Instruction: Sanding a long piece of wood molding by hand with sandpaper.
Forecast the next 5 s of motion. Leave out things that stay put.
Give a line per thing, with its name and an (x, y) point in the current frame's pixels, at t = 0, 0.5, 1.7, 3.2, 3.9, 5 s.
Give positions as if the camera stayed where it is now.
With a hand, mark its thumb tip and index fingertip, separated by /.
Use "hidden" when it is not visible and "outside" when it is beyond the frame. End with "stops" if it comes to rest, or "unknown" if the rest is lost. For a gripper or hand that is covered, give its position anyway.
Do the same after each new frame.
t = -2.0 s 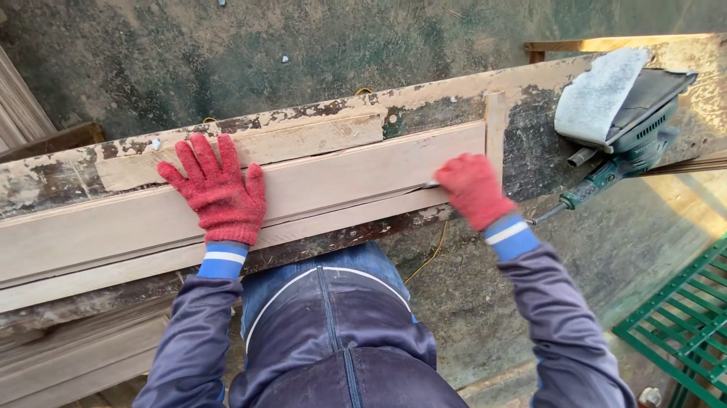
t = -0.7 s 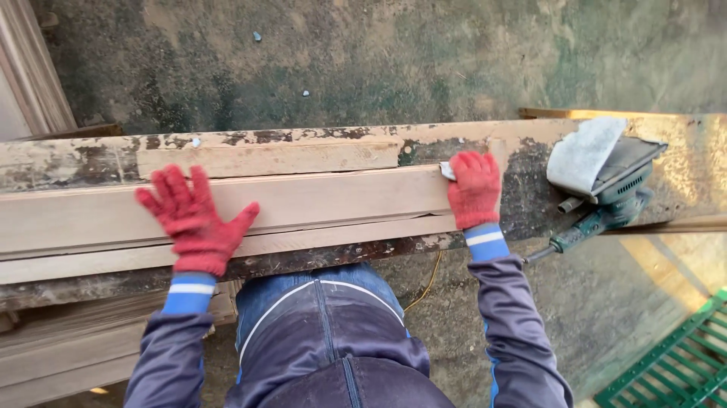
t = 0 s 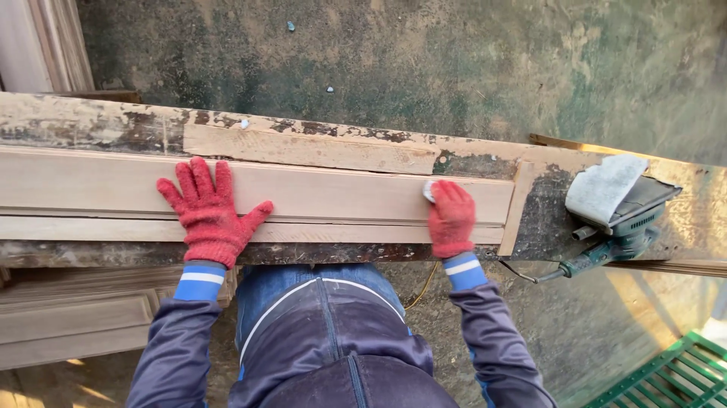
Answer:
folded gray-blue sandpaper: (431, 192) (268, 160) (145, 142) (197, 165) (255, 184) (18, 157)
left hand: (276, 208)/(223, 164) (131, 204)/(68, 166) (52, 199)/(8, 157) outside outside outside
right hand: (433, 196)/(429, 189) (265, 166)/(269, 159) (140, 149)/(146, 143) (194, 181)/(192, 179) (221, 198)/(227, 170) outside/(10, 155)

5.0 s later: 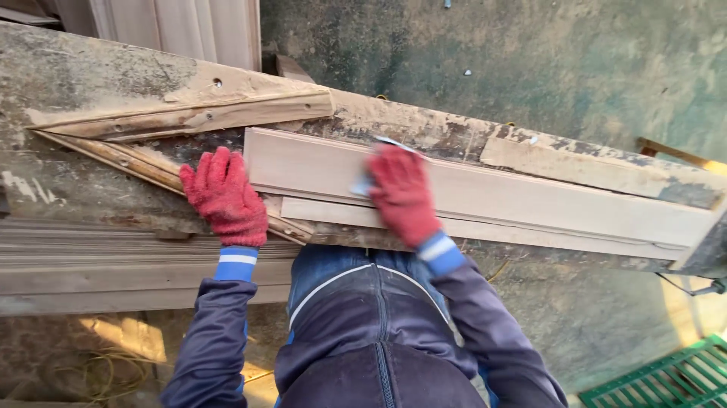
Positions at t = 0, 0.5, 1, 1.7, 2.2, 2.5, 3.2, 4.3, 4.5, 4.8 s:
folded gray-blue sandpaper: (378, 165) (418, 181) (506, 197) (632, 211) (641, 219) (673, 207) (643, 233) (665, 244) (669, 238) (678, 239)
left hand: (248, 177)/(243, 151) (263, 180)/(260, 172) (494, 176)/(498, 149) (520, 183)/(530, 151) (539, 190)/(528, 157) (547, 190)/(536, 153) (534, 189)/(523, 152) (546, 192)/(537, 156) stops
right hand: (363, 194)/(366, 161) (409, 202)/(414, 174) (498, 212)/(513, 184) (614, 221)/(653, 203) (621, 227)/(656, 208) (648, 209)/(694, 201) (632, 239)/(666, 226) (666, 244)/(688, 231) (676, 238)/(695, 230) (671, 240)/(696, 233)

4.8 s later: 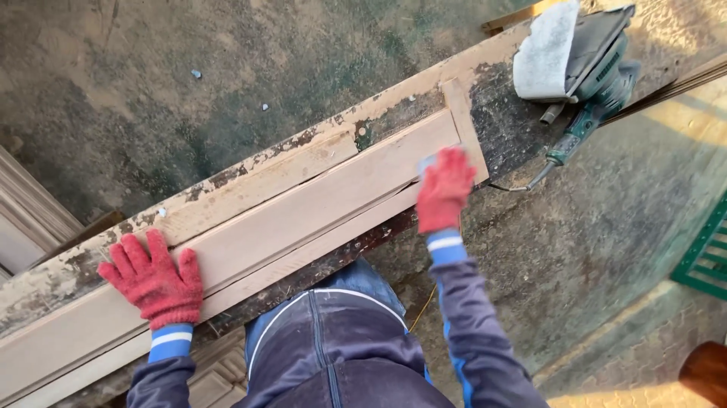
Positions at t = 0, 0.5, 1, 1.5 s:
folded gray-blue sandpaper: (431, 165) (408, 133) (416, 130) (375, 173)
right hand: (425, 171)/(441, 148) (400, 146)/(419, 119) (406, 143)/(424, 114) (373, 181)/(385, 148)

